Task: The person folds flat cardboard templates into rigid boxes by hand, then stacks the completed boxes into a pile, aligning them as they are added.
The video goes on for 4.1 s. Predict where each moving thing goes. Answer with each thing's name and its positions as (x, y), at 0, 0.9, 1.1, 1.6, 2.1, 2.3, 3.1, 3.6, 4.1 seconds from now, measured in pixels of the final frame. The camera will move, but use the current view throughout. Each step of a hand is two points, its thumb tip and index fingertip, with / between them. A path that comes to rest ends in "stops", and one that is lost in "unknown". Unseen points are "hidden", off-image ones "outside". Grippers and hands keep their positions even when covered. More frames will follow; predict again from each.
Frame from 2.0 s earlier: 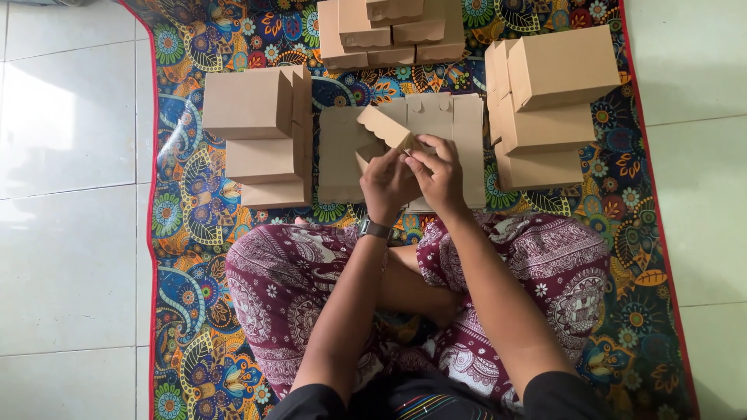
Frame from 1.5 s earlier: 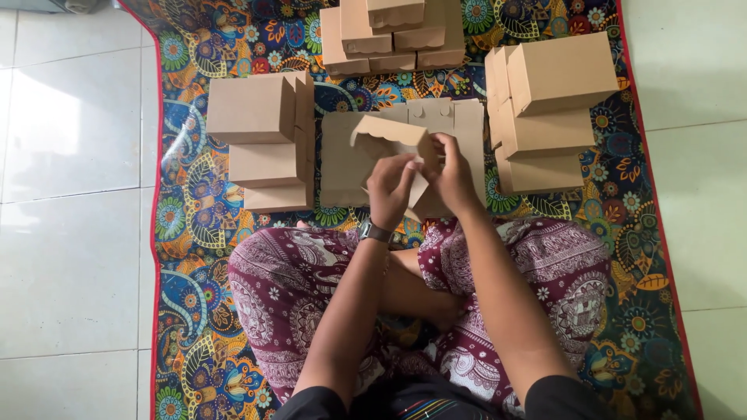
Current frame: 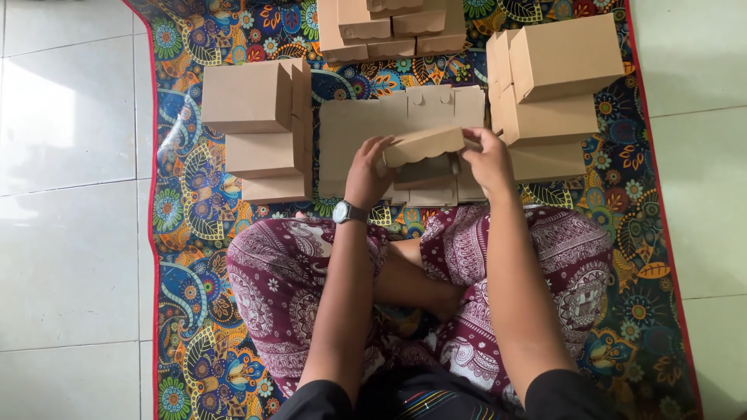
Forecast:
folded brown cardboard box: (425, 156) (430, 153) (432, 153) (431, 149) (415, 157) (418, 151) outside (498, 16) (504, 34)
left hand: (395, 172)/(393, 137) (404, 188)/(405, 159) (412, 186)/(409, 161) (405, 184)/(410, 164) (388, 182)/(375, 147) (393, 170)/(383, 147) (435, 188)/(424, 163) stops
right hand: (465, 154)/(465, 130) (463, 148)/(471, 143) (467, 149)/(472, 145) (466, 157)/(469, 147) (440, 157)/(454, 146) (434, 159)/(448, 161) outside (512, 21)/outside (514, 43)/(519, 33)

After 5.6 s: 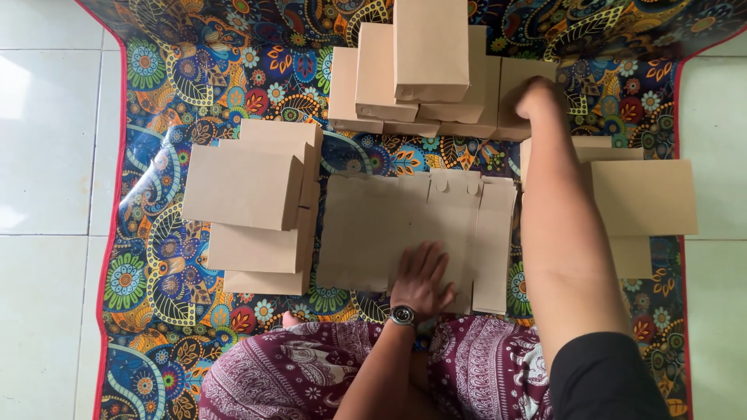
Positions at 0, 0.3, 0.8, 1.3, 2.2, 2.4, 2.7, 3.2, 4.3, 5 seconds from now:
folded brown cardboard box: (524, 98) (520, 97) (511, 100) (503, 98) (496, 97) (491, 97) (482, 97) (481, 97) (475, 94) (484, 105)
pyramid stack of cardboard boxes: (419, 72) (413, 71) (405, 73) (397, 73) (389, 73) (383, 73) (374, 73) (359, 75) stops
right hand: (530, 105)/(533, 98) (522, 102)/(529, 99) (512, 108)/(518, 97) (508, 108)/(511, 95) (499, 111)/(513, 96) (497, 110)/(511, 97) (488, 110)/(502, 94) (473, 113)/(498, 93) (467, 110)/(493, 92) (477, 307)/(478, 279)

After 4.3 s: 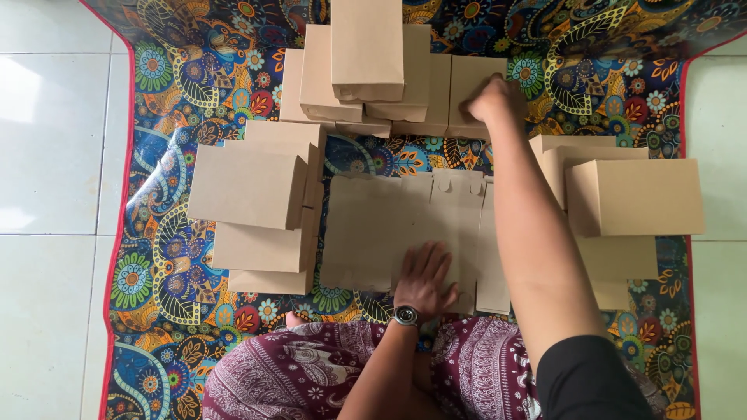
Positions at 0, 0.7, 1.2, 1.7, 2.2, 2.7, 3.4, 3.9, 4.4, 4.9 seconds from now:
folded brown cardboard box: (476, 94) (488, 111) stops
flat cardboard box template: (418, 237) (418, 237) (418, 237) (418, 237) (418, 237) (418, 237) (418, 237) (408, 210) (413, 207) (415, 219)
left hand: (456, 285)/(446, 254) (451, 281)/(447, 254) (416, 377)/(415, 348) outside (396, 317)/(378, 302) (338, 409)/outside (360, 273)/(358, 268) (346, 245)/(341, 238) (358, 238)/(354, 226) (372, 248)/(371, 236)
right hand: (468, 110)/(494, 92) (476, 309)/(478, 280) (561, 374)/(581, 348) outside outside outside (447, 306)/(445, 275) (436, 279)/(435, 263) (451, 264)/(452, 270) (461, 243)/(465, 240)

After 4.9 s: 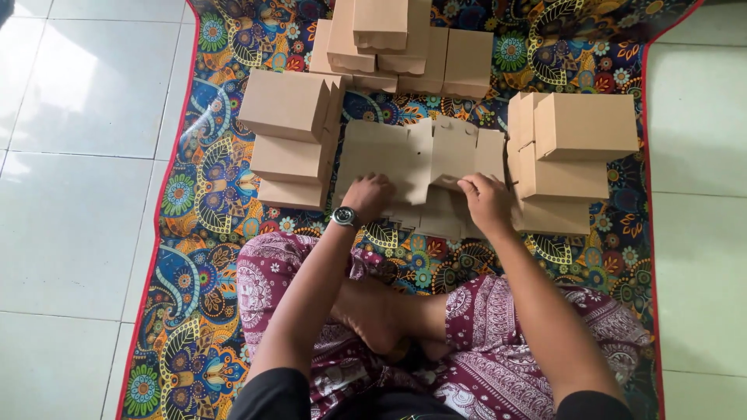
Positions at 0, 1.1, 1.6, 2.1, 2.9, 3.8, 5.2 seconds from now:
flat cardboard box template: (423, 166) (454, 131) (433, 179) (428, 173) (429, 176) (431, 170) (431, 190)
left hand: (388, 200)/(388, 192) (403, 174)/(401, 169) (374, 191)/(376, 170) (377, 187)/(385, 174) (398, 220)/(395, 190) (398, 229)/(407, 206) (397, 219)/(398, 211)
right hand: (458, 182)/(461, 183) (459, 193)/(458, 191) (458, 210)/(463, 197) (469, 212)/(471, 189) (441, 221)/(443, 204) (447, 231)/(442, 205) (448, 222)/(451, 221)

